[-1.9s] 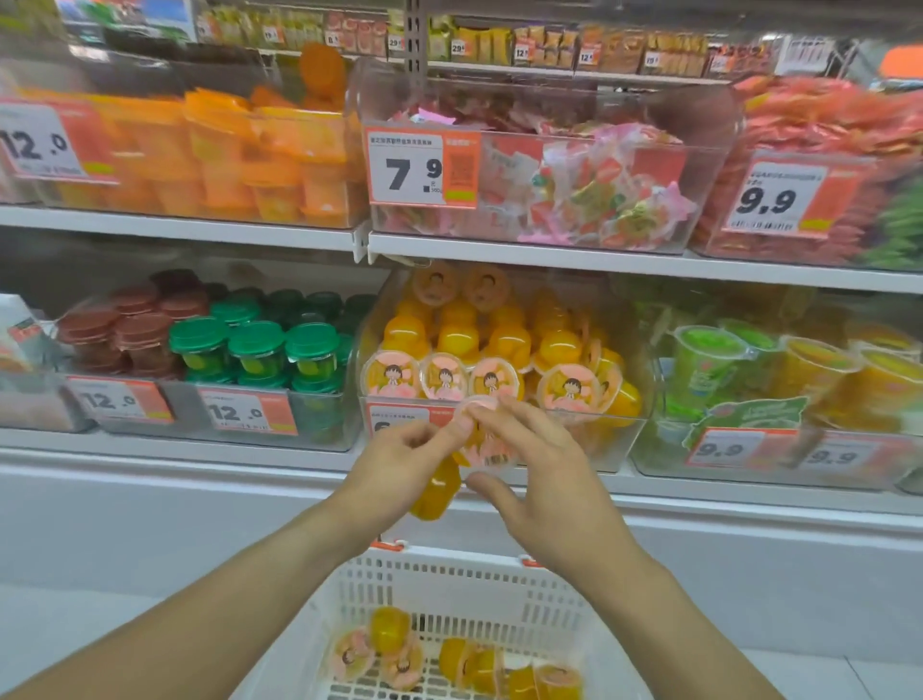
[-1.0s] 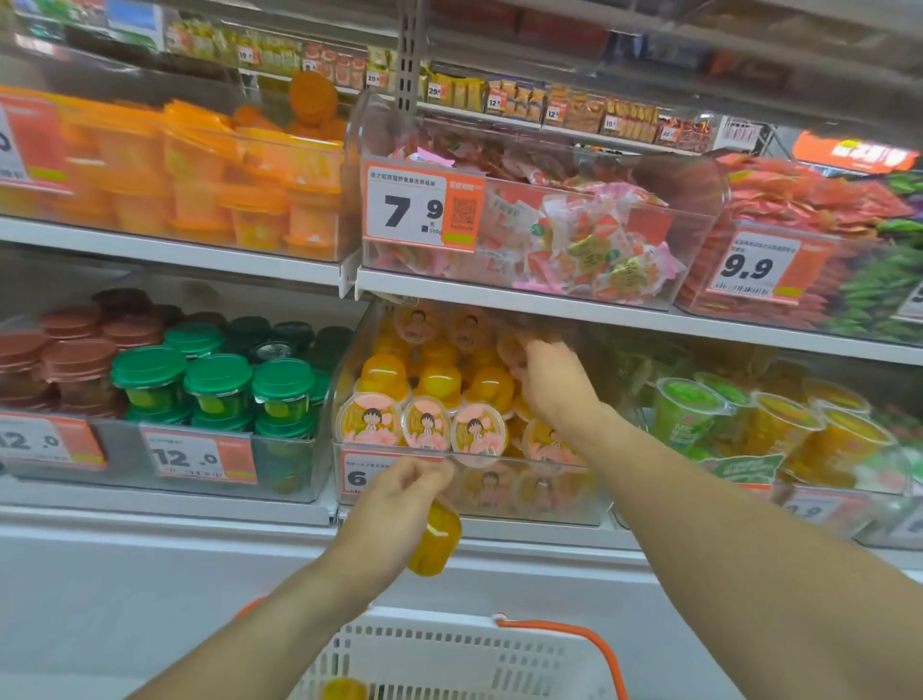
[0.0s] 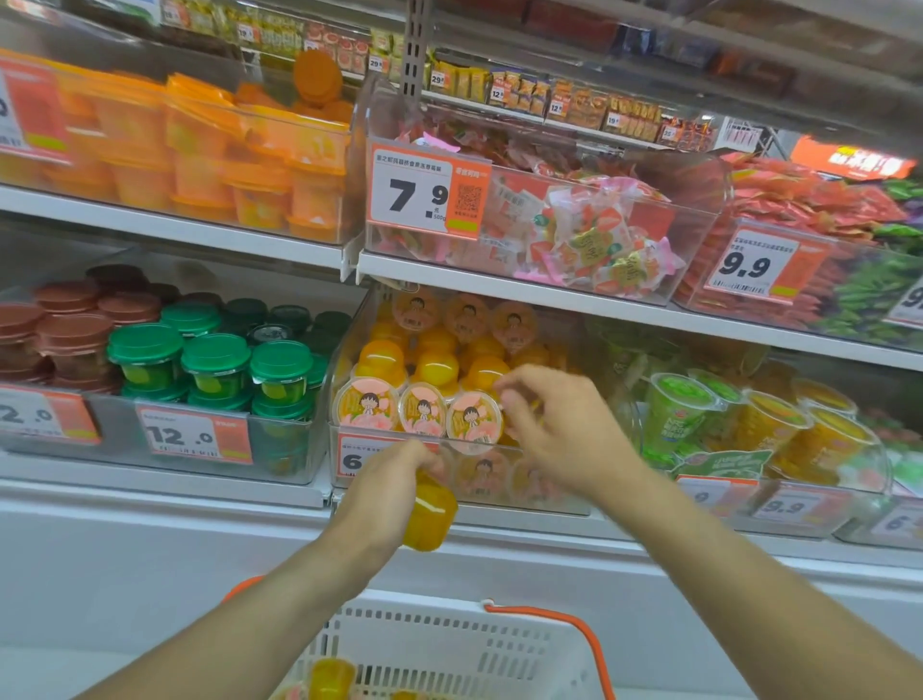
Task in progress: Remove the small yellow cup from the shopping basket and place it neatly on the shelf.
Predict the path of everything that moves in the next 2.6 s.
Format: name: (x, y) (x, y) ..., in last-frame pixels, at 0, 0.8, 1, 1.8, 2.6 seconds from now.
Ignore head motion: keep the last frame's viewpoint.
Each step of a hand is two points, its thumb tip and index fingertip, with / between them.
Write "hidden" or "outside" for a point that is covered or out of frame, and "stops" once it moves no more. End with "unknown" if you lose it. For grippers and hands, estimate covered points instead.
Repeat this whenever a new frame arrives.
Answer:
yellow jelly cup with pink lid: (428, 515) (484, 515) (489, 470) (569, 343) (564, 335)
left hand: (434, 452)/(443, 457) (488, 489)/(478, 466) (479, 462)/(462, 446) (476, 465)/(474, 450) (473, 484)/(482, 476)
right hand: (506, 390)/(493, 385) (496, 510)/(487, 466) (507, 471)/(522, 444) (561, 361)/(567, 353) (574, 353)/(574, 345)

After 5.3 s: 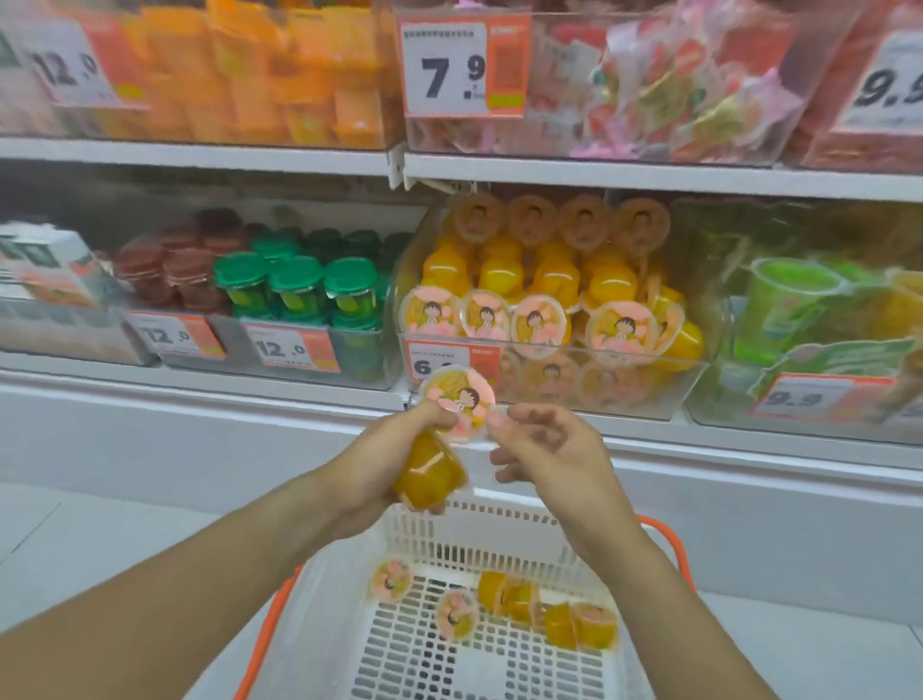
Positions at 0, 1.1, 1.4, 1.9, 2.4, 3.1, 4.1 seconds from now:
yellow jelly cup with pink lid: (457, 403) (475, 234) stops
yellow jelly cup with pink lid: (428, 473) (487, 407) (446, 339) (523, 331) (519, 392) (542, 230) (535, 237)
left hand: (463, 420)/(470, 433) (470, 345)/(473, 350) (486, 313)/(443, 299) (568, 376)/(527, 287) (510, 360)/(510, 339) (465, 354)/(479, 338) (492, 445)/(490, 458)
right hand: (485, 420)/(504, 411) (508, 239)/(517, 252) (491, 278)/(492, 316) (538, 331)/(542, 329) (537, 373)/(523, 364) (557, 256)/(575, 236) (513, 376)/(511, 372)

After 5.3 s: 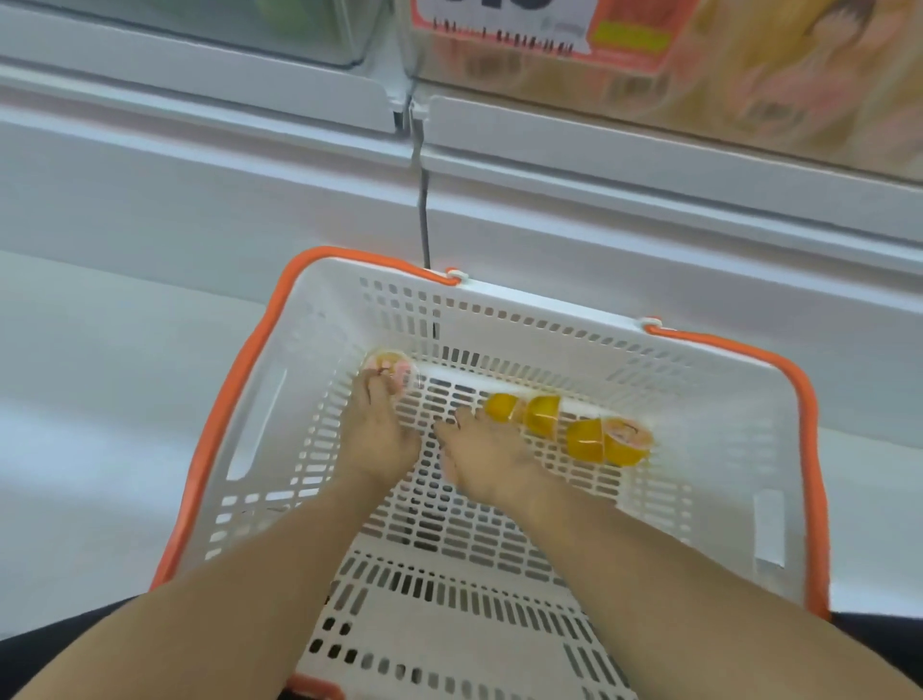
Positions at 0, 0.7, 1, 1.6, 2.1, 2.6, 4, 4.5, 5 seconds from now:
yellow jelly cup with pink lid: (387, 371) (485, 538) (830, 526) hidden hidden hidden outside stops
yellow jelly cup with pink lid: (451, 462) (658, 486) hidden hidden outside stops
yellow jelly cup with pink lid: (502, 408) (502, 408) (502, 408) (502, 408) (502, 408) (502, 408) (502, 408) (539, 473) (529, 483)
left hand: (400, 432)/(391, 391) (480, 566)/(458, 516) (701, 556)/(720, 407) unknown
right hand: (462, 458)/(444, 427) (660, 491)/(647, 440) unknown

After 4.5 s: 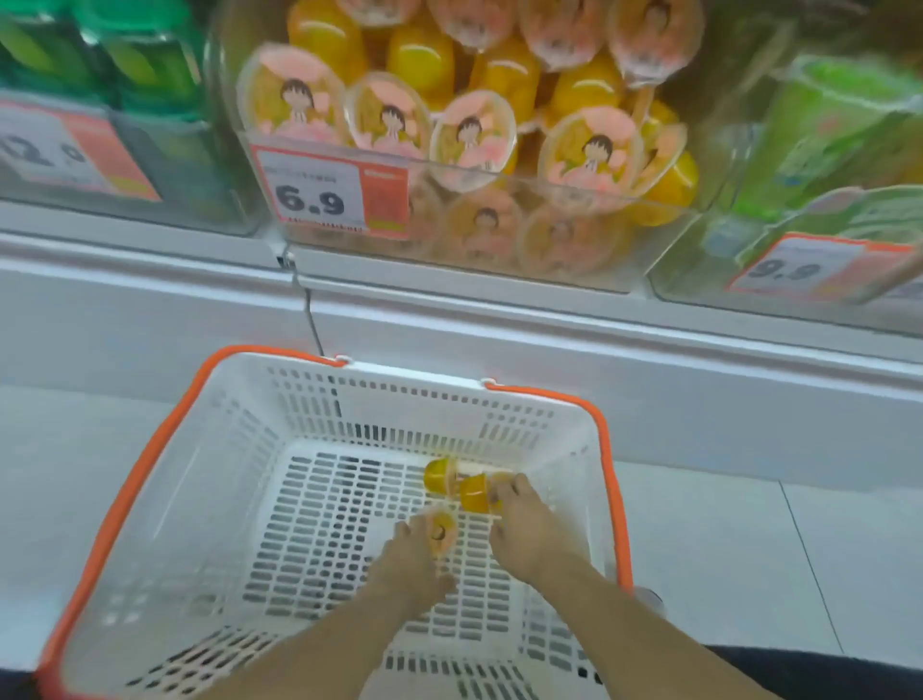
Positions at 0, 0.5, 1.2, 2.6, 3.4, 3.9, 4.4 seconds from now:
yellow jelly cup with pink lid: (437, 531) (429, 542) (373, 488) (291, 234) (262, 192) (270, 162) (316, 246)
yellow jelly cup with pink lid: (477, 492) (470, 493) (435, 557) (375, 133) (345, 86) (377, 88) (425, 108)
left hand: (451, 571)/(424, 517) (442, 557)/(417, 509) (390, 519)/(410, 465) (348, 119)/(386, 211) (296, 65)/(350, 161) (268, 31)/(303, 116) (391, 180)/(385, 44)
right hand: (501, 520)/(488, 489) (491, 514)/(474, 465) (442, 547)/(451, 544) (381, 101)/(386, 81) outside/(399, 67) (389, 45)/(418, 94) (435, 78)/(451, 97)

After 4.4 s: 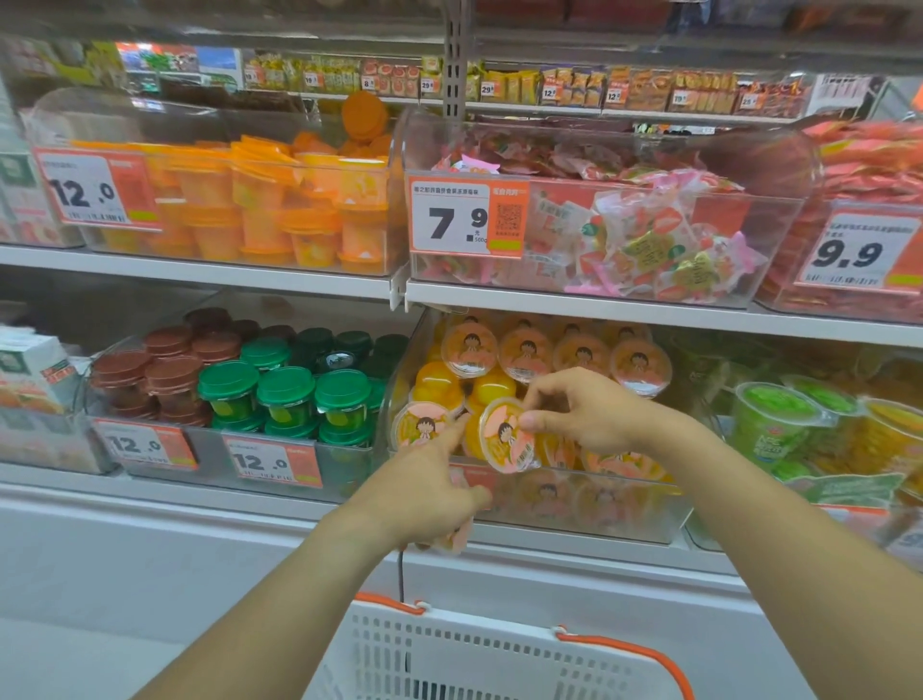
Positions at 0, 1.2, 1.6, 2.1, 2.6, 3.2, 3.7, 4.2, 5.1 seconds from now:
yellow jelly cup with pink lid: (448, 537) hidden hidden hidden (475, 498) (586, 383) (605, 373) (632, 380) (607, 378)
yellow jelly cup with pink lid: (508, 436) (471, 373) (470, 391) stops
yellow jelly cup with pink lid: (489, 442) (489, 442) (489, 442) (489, 442) (489, 442) (517, 437) hidden hidden hidden
left hand: (491, 484)/(482, 401) (490, 495)/(470, 406) (480, 498)/(459, 416) (473, 481)/(454, 402) (486, 474)/(470, 460) (539, 441)/(525, 410) (554, 428)/(542, 421) (529, 431)/(542, 414) (523, 435)/(553, 405)
right hand: (513, 419)/(523, 427) (496, 372)/(500, 397) (492, 386)/(494, 412) (477, 402)/(495, 404) (502, 390)/(510, 391) (601, 389)/(609, 376) (621, 373)/(628, 362) (650, 378)/(657, 369) (625, 371)/(631, 358)

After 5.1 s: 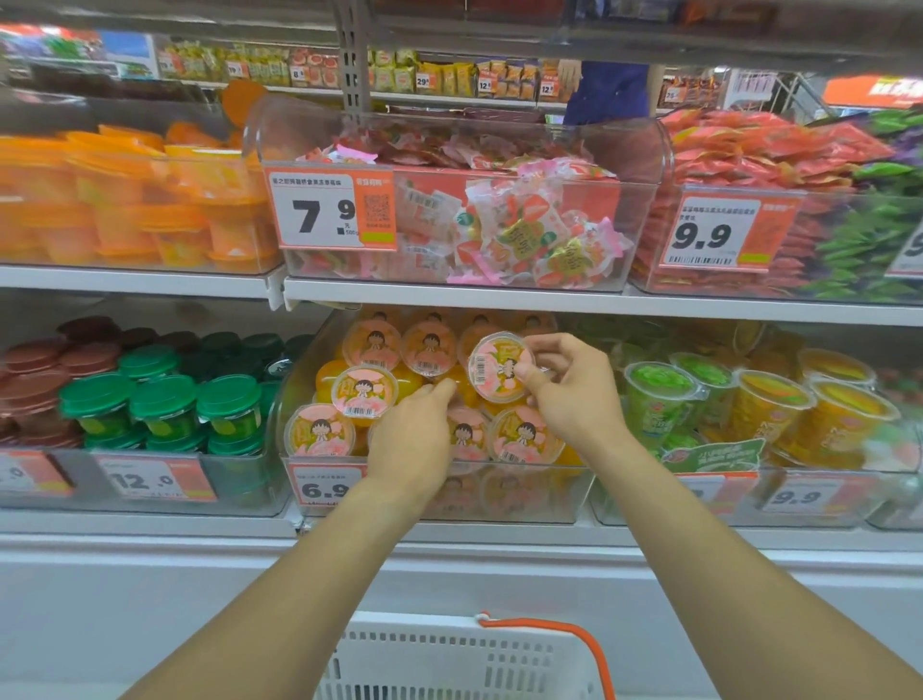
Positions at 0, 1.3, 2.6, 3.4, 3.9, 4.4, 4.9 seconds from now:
yellow jelly cup with pink lid: (500, 367) (427, 383) stops
yellow jelly cup with pink lid: hidden outside outside outside (408, 654) (435, 537) (427, 517)
yellow jelly cup with pink lid: hidden hidden outside outside (468, 600) (507, 398) (485, 386)
left hand: (423, 429)/(454, 397) (436, 508)/(418, 461) outside/(400, 682) outside (472, 572)/(465, 614) (451, 463)/(475, 486) (436, 483)/(467, 490)
right hand: (519, 359)/(522, 345) (425, 376)/(436, 354) (432, 675)/(431, 661) outside (461, 559)/(464, 587) (528, 397)/(536, 399) (500, 365)/(511, 371)

